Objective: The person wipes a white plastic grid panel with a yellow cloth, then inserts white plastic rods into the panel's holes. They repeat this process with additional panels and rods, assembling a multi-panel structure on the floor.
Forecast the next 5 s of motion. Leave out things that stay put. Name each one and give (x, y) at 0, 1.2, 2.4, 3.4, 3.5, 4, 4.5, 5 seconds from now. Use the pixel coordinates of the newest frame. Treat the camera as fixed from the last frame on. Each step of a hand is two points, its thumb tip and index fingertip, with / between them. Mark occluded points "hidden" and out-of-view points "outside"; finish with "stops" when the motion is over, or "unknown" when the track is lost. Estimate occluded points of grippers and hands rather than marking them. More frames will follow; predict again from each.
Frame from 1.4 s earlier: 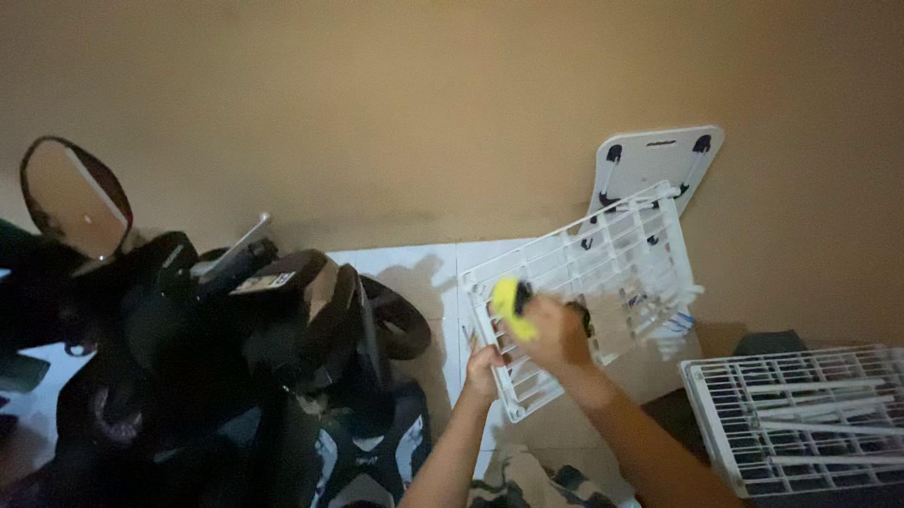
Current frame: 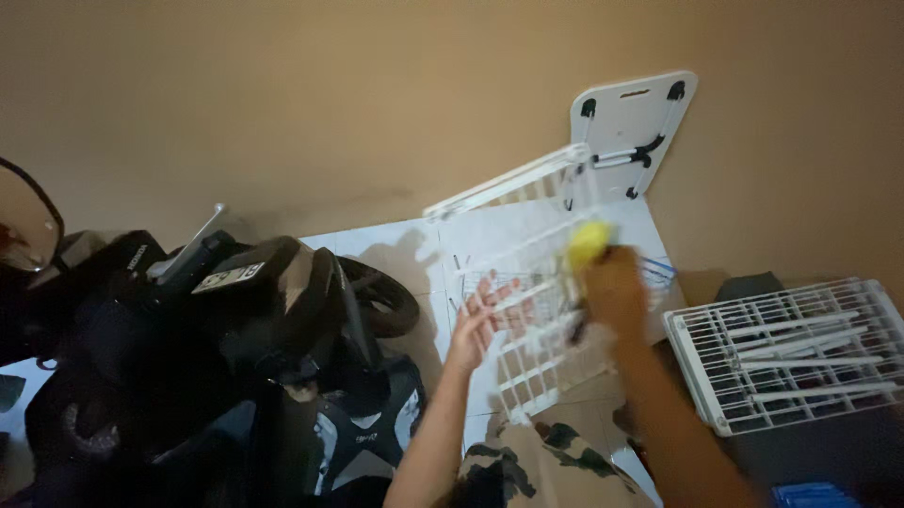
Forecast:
white plastic grid panel: (523, 282) (725, 263) (769, 346) (772, 367) (772, 367) hidden hidden hidden
yellow and gray cloth: (588, 247) (705, 402) (769, 455) (574, 325) (558, 331) (517, 304) (510, 334) (524, 323)
white plastic rod: hidden hidden (560, 310) (560, 310) (560, 310) (560, 310) (561, 328) (569, 330)
left hand: (483, 310)/(492, 273) (800, 314)/(752, 244) (709, 299)/(716, 290) (579, 297)/(591, 307) (563, 298)/(569, 300) (517, 313)/(512, 295) (537, 327)/(528, 319) (548, 342)/(547, 321)
right hand: (577, 260)/(584, 262) (689, 397)/(717, 362) (780, 403)/(775, 439) (594, 295)/(590, 292) (575, 301)/(573, 297) (550, 329)/(565, 323) (560, 323)/(559, 325) (563, 324)/(564, 333)

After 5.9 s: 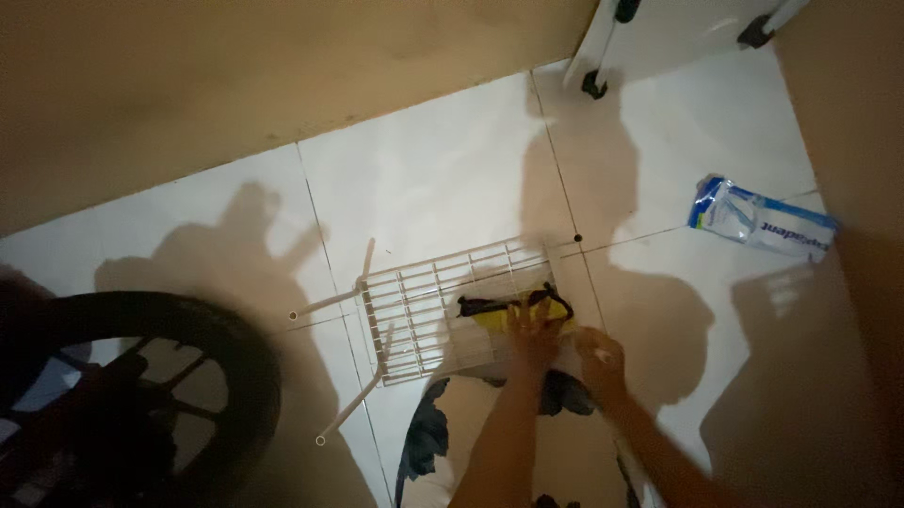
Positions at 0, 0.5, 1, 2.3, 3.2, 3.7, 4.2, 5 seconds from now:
yellow and gray cloth: (511, 312) (514, 313) (512, 312) (453, 343) (463, 342) (463, 342) (463, 342) (475, 323)
white plastic rod: (593, 350) (574, 385) (576, 365) (535, 333) hidden hidden hidden (520, 308)
white plastic rod: (562, 243) (562, 243) (562, 243) (562, 243) (569, 260) (556, 274) (587, 264) (515, 277)
left hand: (556, 339)/(557, 310) (557, 339)/(560, 315) (555, 332)/(559, 315) (494, 312)/(483, 295) (560, 288)/(547, 260) (565, 294)/(546, 258) (558, 284)/(547, 256) (485, 325)/(474, 306)
right hand: (560, 344)/(565, 357) (563, 372)/(551, 366) (562, 339)/(562, 348) (530, 293)/(534, 302) (544, 256)/(560, 268) (540, 250)/(545, 256) (566, 247)/(564, 248) (517, 303)/(527, 300)

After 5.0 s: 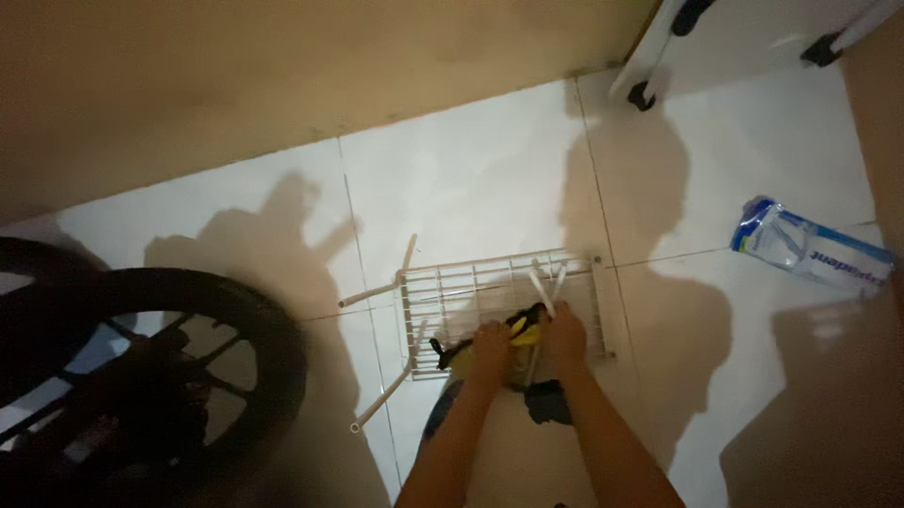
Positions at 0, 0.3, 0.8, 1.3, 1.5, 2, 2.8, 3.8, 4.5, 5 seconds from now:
yellow and gray cloth: (501, 339) (496, 340) outside hidden hidden hidden hidden hidden hidden hidden
white plastic rod: (545, 325) (537, 345) (577, 421) outside outside hidden hidden hidden hidden hidden
white plastic rod: (544, 294) (564, 337) (597, 455) outside outside hidden hidden hidden hidden hidden
left hand: (509, 340)/(499, 318) (488, 340)/(479, 319) outside/(609, 487) outside unknown
right hand: (543, 319)/(554, 316) (557, 296)/(560, 305) (580, 429)/(563, 394) outside unknown

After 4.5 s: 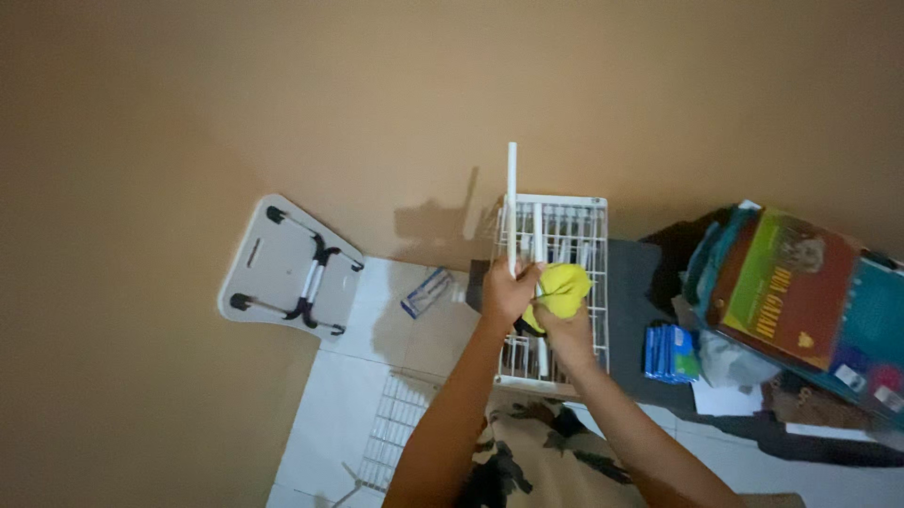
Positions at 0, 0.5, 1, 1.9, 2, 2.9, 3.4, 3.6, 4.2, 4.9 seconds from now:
yellow and gray cloth: (559, 292) (574, 343) (584, 330) (656, 222) (679, 223) (545, 297) (518, 355) (562, 274) (644, 254) (596, 286)
white plastic rod: (511, 214) (535, 241) (538, 260) (603, 274) (571, 262) (546, 239) (456, 223) (526, 236) (544, 267) (536, 268)
white plastic rod: (540, 282) (558, 285) (564, 287) hidden hidden hidden hidden hidden hidden hidden
left hand: (540, 265)/(525, 274) (562, 279)/(554, 279) (558, 298)/(547, 293) (572, 323)/(570, 348) (556, 310)/(560, 339) (509, 287)/(505, 270) (462, 244)/(477, 252) (514, 273)/(514, 277) (546, 300)/(540, 302) (554, 312)/(541, 296)
right hand: (536, 305)/(544, 284) (578, 349)/(573, 331) (582, 329)/(581, 313) (662, 202)/(657, 201) (681, 203)/(674, 200) (530, 299)/(548, 275) (510, 371)/(514, 330) (553, 282)/(554, 271) (633, 252)/(656, 236) (583, 286)/(595, 269)

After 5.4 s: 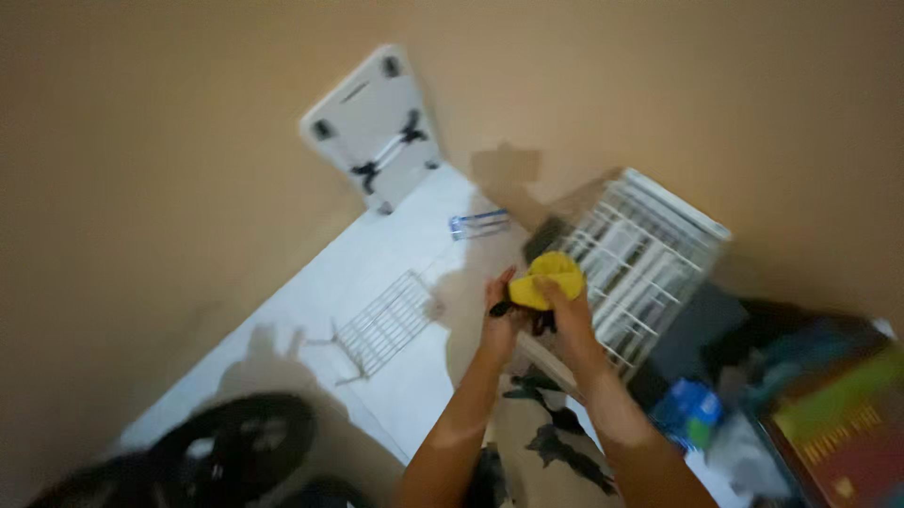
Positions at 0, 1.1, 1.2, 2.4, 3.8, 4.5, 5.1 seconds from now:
yellow and gray cloth: (545, 286) (354, 411) (370, 412) (378, 393) (381, 383) stops
white plastic grid panel: (387, 325) (387, 325) (387, 325) (375, 317) (416, 321) (418, 316) (428, 323)
white plastic rod: (349, 380) (349, 380) (349, 380) (371, 368) (383, 336) stops
white plastic rod: (321, 341) (321, 341) (321, 341) (321, 341) (348, 345) (351, 347) (357, 345)
left hand: (500, 285)/(517, 272) (357, 400)/(341, 402) (370, 390)/(357, 391) (386, 373)/(367, 363) (382, 353)/(367, 355) (390, 354)/(373, 353) (394, 362)/(376, 357)
right hand: (545, 282)/(548, 269) (366, 371)/(362, 363) (360, 373)/(356, 360) (365, 371)/(367, 373) (345, 351)/(351, 336) (350, 348)/(353, 349) (351, 348)/(352, 354)

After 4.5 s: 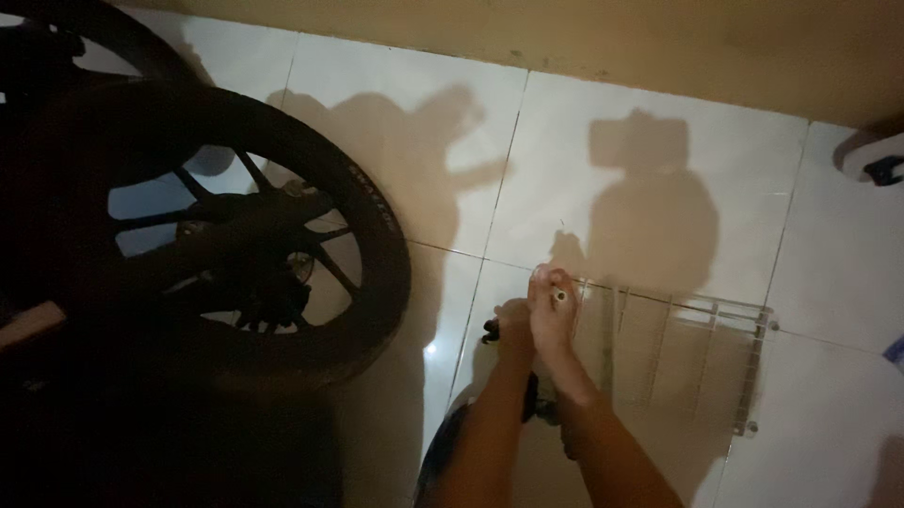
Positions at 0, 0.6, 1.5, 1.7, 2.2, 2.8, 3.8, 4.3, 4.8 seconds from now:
yellow and gray cloth: (494, 330) (489, 341) (604, 403) outside hidden hidden hidden hidden hidden
white plastic grid panel: (657, 356) (647, 377) (645, 366) stops
white plastic rod: (610, 339) (610, 339) (654, 394) (722, 490) hidden hidden hidden hidden hidden
white plastic rod: (559, 294) (577, 310) (717, 430) outside hidden hidden hidden hidden hidden
left hand: (547, 326)/(531, 292) (536, 339)/(526, 301) (664, 477)/(653, 446) outside unknown
right hand: (543, 276)/(542, 279) (547, 284)/(535, 289) (679, 386)/(643, 389) (793, 477)/(731, 438) unknown

